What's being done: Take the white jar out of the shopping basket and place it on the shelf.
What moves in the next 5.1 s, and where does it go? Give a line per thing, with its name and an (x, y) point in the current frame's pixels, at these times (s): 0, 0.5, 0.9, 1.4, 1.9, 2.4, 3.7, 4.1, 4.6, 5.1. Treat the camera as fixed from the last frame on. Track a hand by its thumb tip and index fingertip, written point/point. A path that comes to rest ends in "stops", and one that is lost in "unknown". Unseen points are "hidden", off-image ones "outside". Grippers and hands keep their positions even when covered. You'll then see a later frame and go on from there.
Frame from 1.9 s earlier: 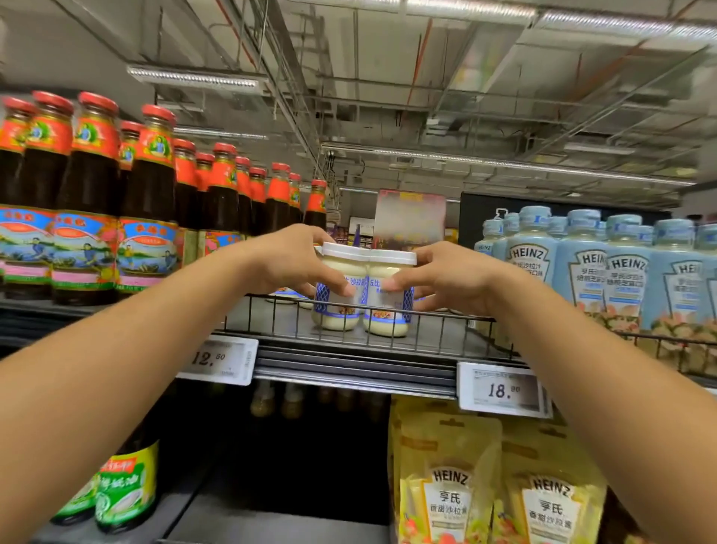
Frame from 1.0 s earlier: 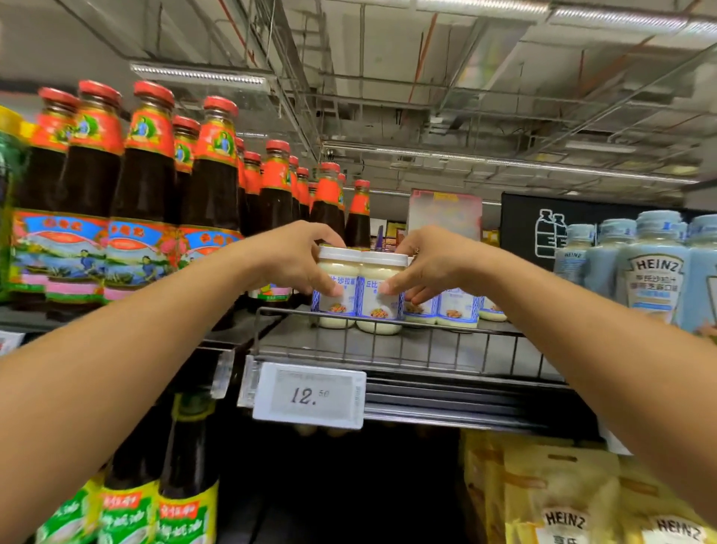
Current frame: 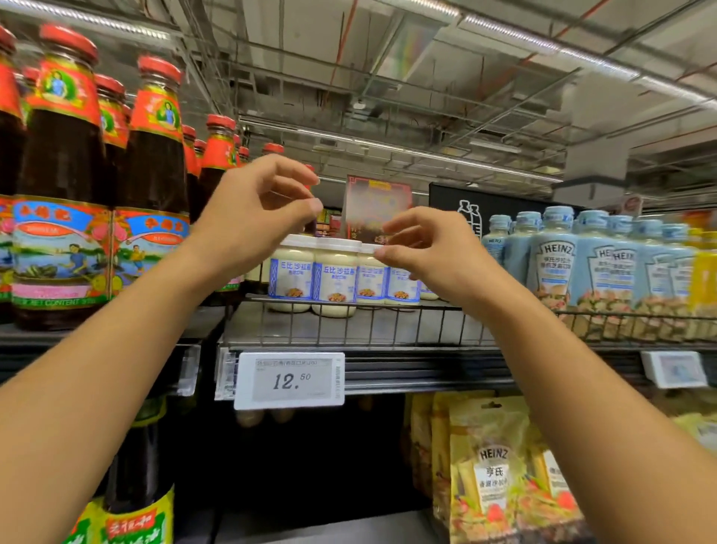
left hand: (320, 207)/(320, 185) (571, 361)/(575, 338) outside outside outside outside outside outside outside outside
right hand: (371, 251)/(378, 234) (558, 368)/(561, 354) outside outside outside outside outside outside outside outside

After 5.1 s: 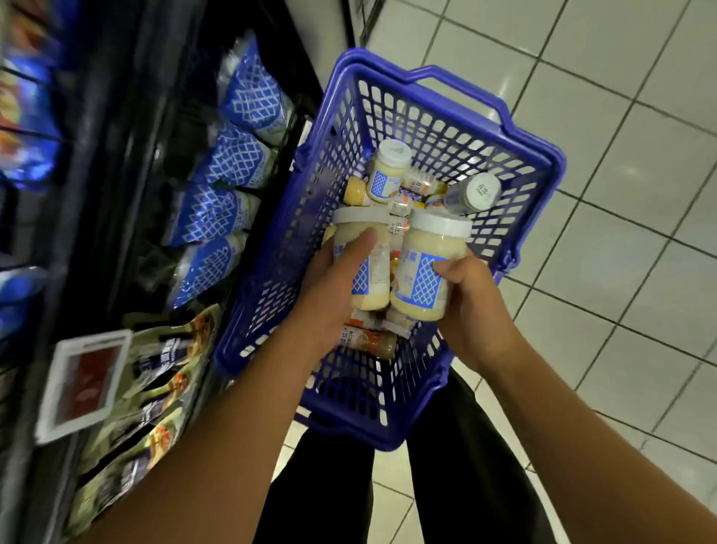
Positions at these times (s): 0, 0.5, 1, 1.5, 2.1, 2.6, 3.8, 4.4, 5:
white mayonnaise jar with blue label: (363, 258) (433, 394) hidden hidden hidden hidden hidden hidden hidden
white mayonnaise jar with blue label: (429, 265) outside hidden hidden hidden hidden hidden hidden hidden
left hand: (374, 234)/(379, 233) (467, 408)/(444, 313) unknown

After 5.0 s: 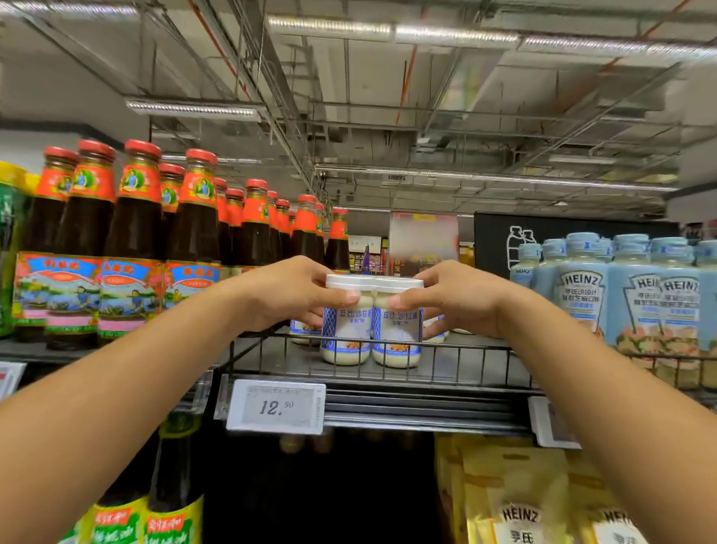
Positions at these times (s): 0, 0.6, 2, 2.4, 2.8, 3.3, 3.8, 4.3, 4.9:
white mayonnaise jar with blue label: (348, 320) (385, 321) (390, 315) (389, 315) (390, 314) (390, 314) hidden hidden hidden
white mayonnaise jar with blue label: (398, 322) (433, 325) (434, 319) (436, 318) (435, 321) (421, 320) hidden hidden hidden
left hand: (362, 300)/(360, 302) (395, 337)/(400, 285) (361, 339)/(403, 280) (368, 336)/(404, 272) (385, 306)/(388, 273) (489, 415)/(499, 376) outside unknown
right hand: (386, 310)/(391, 310) (429, 314)/(425, 302) (428, 329)/(432, 292) (427, 328)/(432, 278) (432, 316)/(443, 268) (514, 406)/(518, 393) outside unknown

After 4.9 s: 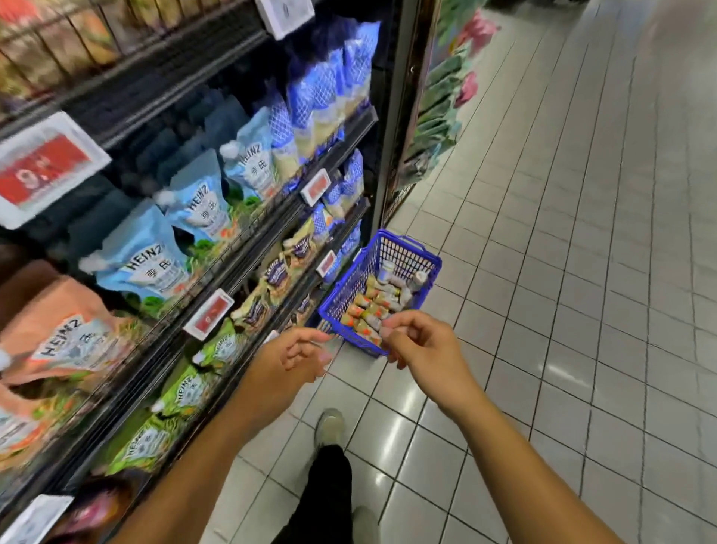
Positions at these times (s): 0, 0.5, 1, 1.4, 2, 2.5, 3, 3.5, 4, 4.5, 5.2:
white mayonnaise jar with blue label: (390, 325) (390, 325) (390, 325) (390, 325) (390, 324) (387, 319) (380, 278) (400, 254) (416, 188) (398, 188) (287, 362)
white mayonnaise jar with blue label: (417, 282) (417, 282) (417, 282) (417, 282) (412, 279) (411, 281) (407, 274) (425, 259) (445, 203) (436, 181) (320, 308)
left hand: (323, 356)/(328, 343) (365, 277)/(369, 269) (407, 246)/(413, 235) (409, 257)/(410, 256) (388, 324)/(387, 327) (395, 317)/(380, 320) (385, 276)/(376, 270) (401, 233)/(407, 249) (422, 180)/(424, 189) (409, 187)/(403, 184) (333, 356)/(280, 343)
right hand: (385, 334)/(384, 332) (419, 281)/(414, 279) (445, 256)/(441, 252) (439, 258)/(437, 260) (416, 282)/(413, 275) (416, 282)/(412, 273) (410, 276)/(409, 261) (430, 239)/(417, 241) (446, 186)/(430, 193) (446, 180)/(421, 179) (353, 327)/(300, 313)

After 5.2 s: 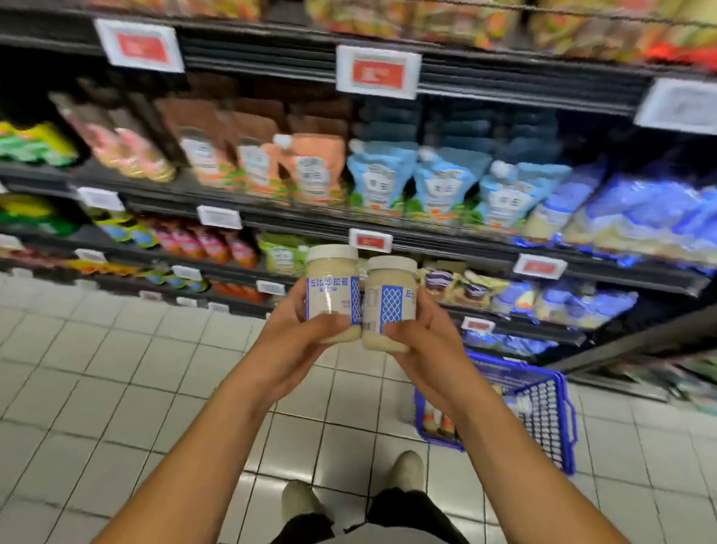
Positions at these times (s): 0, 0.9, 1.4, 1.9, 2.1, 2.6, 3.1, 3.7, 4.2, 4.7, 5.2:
white mayonnaise jar with blue label: (333, 293) outside outside hidden hidden hidden outside outside outside outside outside
white mayonnaise jar with blue label: (390, 303) outside outside hidden hidden hidden outside outside outside outside outside
left hand: (346, 324)/(347, 283) outside outside unknown
right hand: (380, 334)/(377, 288) outside outside unknown

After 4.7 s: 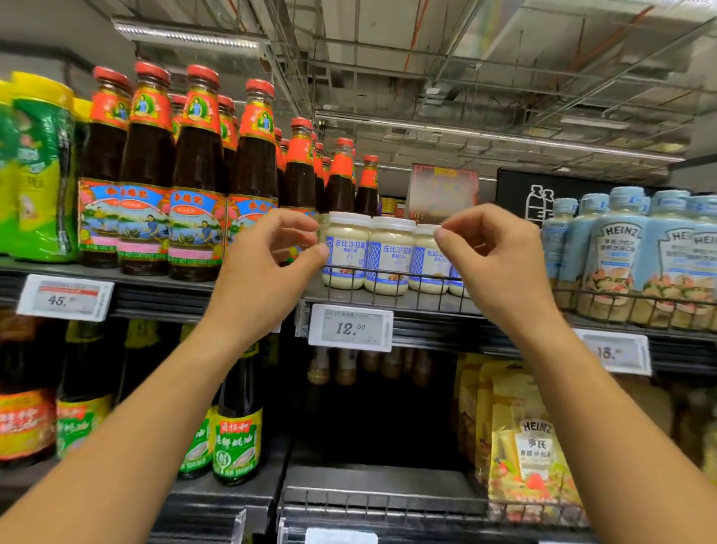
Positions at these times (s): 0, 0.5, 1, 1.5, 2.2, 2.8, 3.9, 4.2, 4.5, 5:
left hand: (323, 244)/(317, 230) (348, 425)/(349, 401) outside outside outside outside outside outside outside outside
right hand: (436, 229)/(439, 233) (469, 436)/(472, 437) outside unknown

